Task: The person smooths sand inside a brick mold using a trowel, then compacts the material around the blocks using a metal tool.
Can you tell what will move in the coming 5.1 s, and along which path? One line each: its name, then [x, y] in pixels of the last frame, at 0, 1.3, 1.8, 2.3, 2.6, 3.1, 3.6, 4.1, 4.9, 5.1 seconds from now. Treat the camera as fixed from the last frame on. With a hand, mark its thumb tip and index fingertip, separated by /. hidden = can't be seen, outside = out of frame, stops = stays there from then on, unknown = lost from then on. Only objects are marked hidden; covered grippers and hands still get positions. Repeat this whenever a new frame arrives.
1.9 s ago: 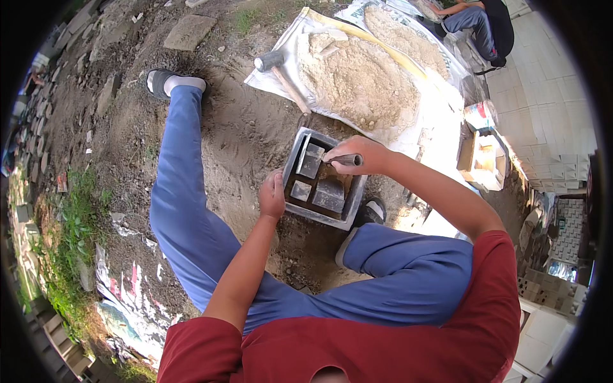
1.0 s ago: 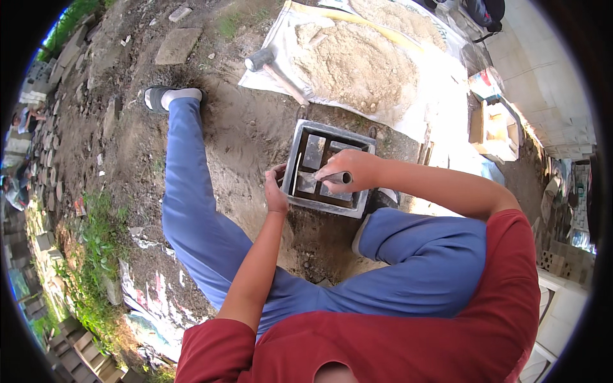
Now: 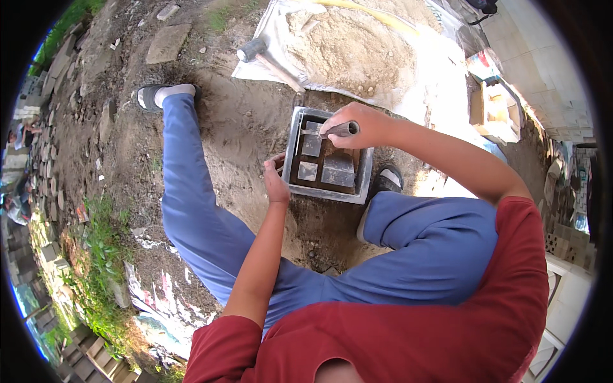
large square-bladed trowel with tube handle: [326, 132] [332, 142] [327, 145] [330, 153] [335, 123] [325, 139] [356, 121] [367, 160] [361, 159] [360, 158]
left hand: [265, 161]/[286, 155] [270, 161]/[286, 155] [269, 160]/[284, 153] [271, 160]/[286, 153] [273, 160]/[285, 154] [307, 172]/[287, 146] [307, 167]/[295, 144] [324, 176]/[314, 166] [326, 168]/[312, 175] [327, 169]/[313, 175]
right hand: [336, 141]/[326, 136] [339, 154]/[329, 146] [337, 152]/[325, 145] [339, 166]/[330, 159] [344, 139]/[342, 133] [329, 145]/[338, 144] [364, 116]/[370, 122] [372, 174]/[373, 166] [365, 180]/[367, 173] [365, 180]/[364, 172]

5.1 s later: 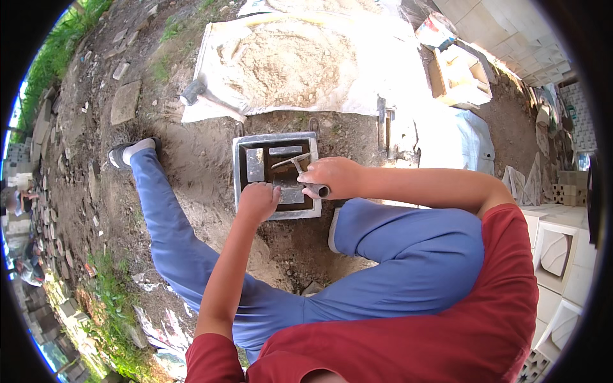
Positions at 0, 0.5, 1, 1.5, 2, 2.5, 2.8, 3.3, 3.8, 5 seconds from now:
large square-bladed trowel with tube handle: [300, 171] [302, 168] [315, 160] [310, 156] [300, 179] [293, 181] [290, 182] [284, 178] [280, 171] [285, 199]
left hand: [280, 187]/[270, 196] [283, 205]/[279, 191] [294, 222]/[276, 213] [307, 219]/[296, 211] [265, 201]/[263, 193] [260, 187]/[246, 169] [258, 188]/[247, 171] stops
right hand: [309, 193]/[310, 183] [314, 188]/[308, 178] [332, 176]/[324, 168] [327, 175]/[319, 165] [309, 204]/[310, 193] [304, 202]/[313, 193] [298, 204]/[308, 193] [295, 195]/[299, 191] [291, 179]/[291, 180] [299, 220]/[312, 206]

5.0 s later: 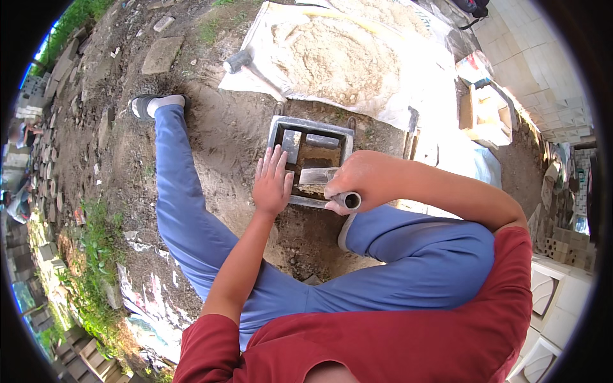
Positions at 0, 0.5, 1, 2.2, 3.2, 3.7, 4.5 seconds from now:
large square-bladed trowel with tube handle: [326, 184] [363, 150] [372, 134] [332, 156] [331, 159] [337, 153] [311, 118]
left hand: [288, 173]/[283, 152] [318, 216]/[329, 189] [326, 217]/[333, 187] [293, 173]/[286, 147] [322, 179]/[298, 176] [302, 185]/[289, 175] [303, 162]/[278, 161]
right hand: [336, 207]/[349, 196] [368, 169]/[373, 164] [373, 146]/[376, 142] [307, 149]/[335, 147] [325, 166]/[326, 150] [327, 154]/[332, 143] [327, 133]/[320, 119]

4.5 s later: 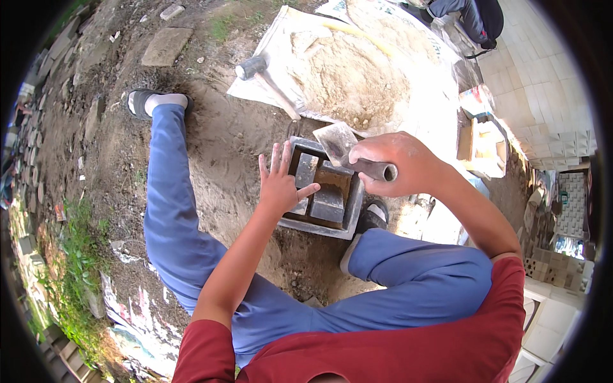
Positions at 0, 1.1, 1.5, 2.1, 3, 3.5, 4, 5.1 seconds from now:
large square-bladed trowel with tube handle: [351, 155] [324, 169] [329, 167] [390, 138] [408, 149] stops
small flat scraper with dark handle: hidden hidden hidden hidden hidden [423, 197] [422, 159] [377, 145]
left hand: [317, 188]/[288, 182] [288, 169]/[283, 163] [288, 166]/[283, 160] [280, 165]/[274, 164] [280, 167]/[272, 164] [291, 170]/[277, 154] stops
right hand: [368, 175]/[362, 160] [349, 191]/[334, 185] [349, 194]/[335, 187] [412, 155]/[402, 146] [408, 174]/[415, 168] [411, 172]/[412, 173] [420, 172]/[420, 186] [389, 153]/[398, 157]

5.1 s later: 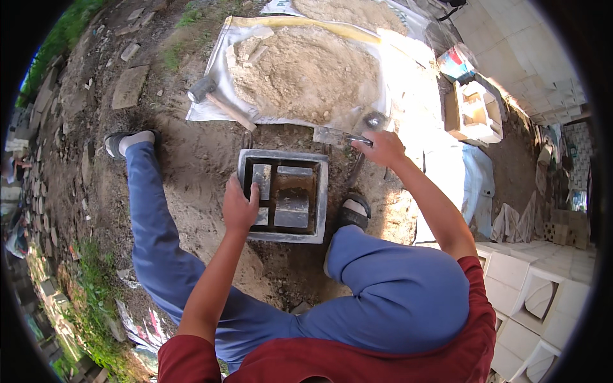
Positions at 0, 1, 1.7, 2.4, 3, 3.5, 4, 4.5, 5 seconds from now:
small flat scraper with dark handle: [342, 137] [344, 133] [343, 140] [346, 141] [360, 151] [389, 179] [391, 182] [382, 192] [382, 192]
long metal tamping tool with flat head: hidden hidden hidden hidden hidden hidden hidden [397, 146] [413, 116]
left hand: [256, 184]/[238, 173] [259, 185]/[237, 175] [255, 185]/[239, 176] [247, 180]/[242, 184] [237, 169]/[237, 169] [258, 136]/[260, 139] [258, 136]/[256, 141] [252, 164]/[239, 152] [252, 176]/[249, 171]
right hand: [355, 143]/[370, 144] [355, 140]/[367, 138] [353, 146]/[366, 144] [351, 148]/[363, 144] [366, 162]/[379, 173] [392, 194]/[394, 211] [394, 196]/[396, 204] [389, 153]/[401, 152] [422, 140]/[425, 146]

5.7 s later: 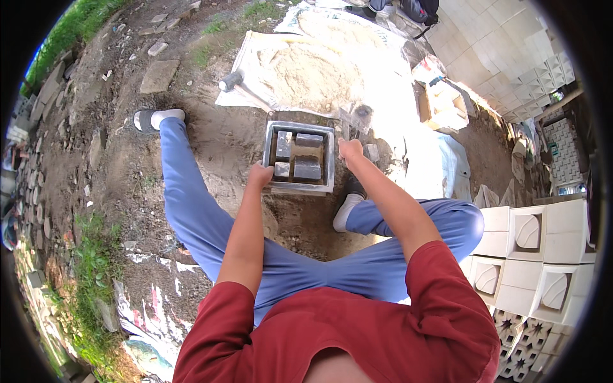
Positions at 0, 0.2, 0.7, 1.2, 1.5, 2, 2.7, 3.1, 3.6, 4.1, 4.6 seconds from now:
long metal tamping tool with flat head: [346, 135] [341, 144] [333, 151] [338, 151] [340, 153] [343, 151] [350, 134] [359, 133] [372, 159] [369, 177] [367, 156]
left hand: [271, 167]/[268, 164] [268, 169]/[265, 164] [260, 170]/[261, 162] [262, 170]/[264, 163] [264, 171]/[266, 164] [267, 171]/[267, 164] [292, 175]/[277, 152] unknown
right hand: [338, 137]/[340, 148] [326, 152]/[339, 162] [318, 165]/[328, 170] [319, 167]/[330, 168] [320, 167]/[330, 170] [323, 166]/[335, 168] [340, 141]/[339, 146] [365, 140]/[356, 136] [372, 153]/[366, 168] [373, 162]/[367, 182] [364, 149]/[359, 156]

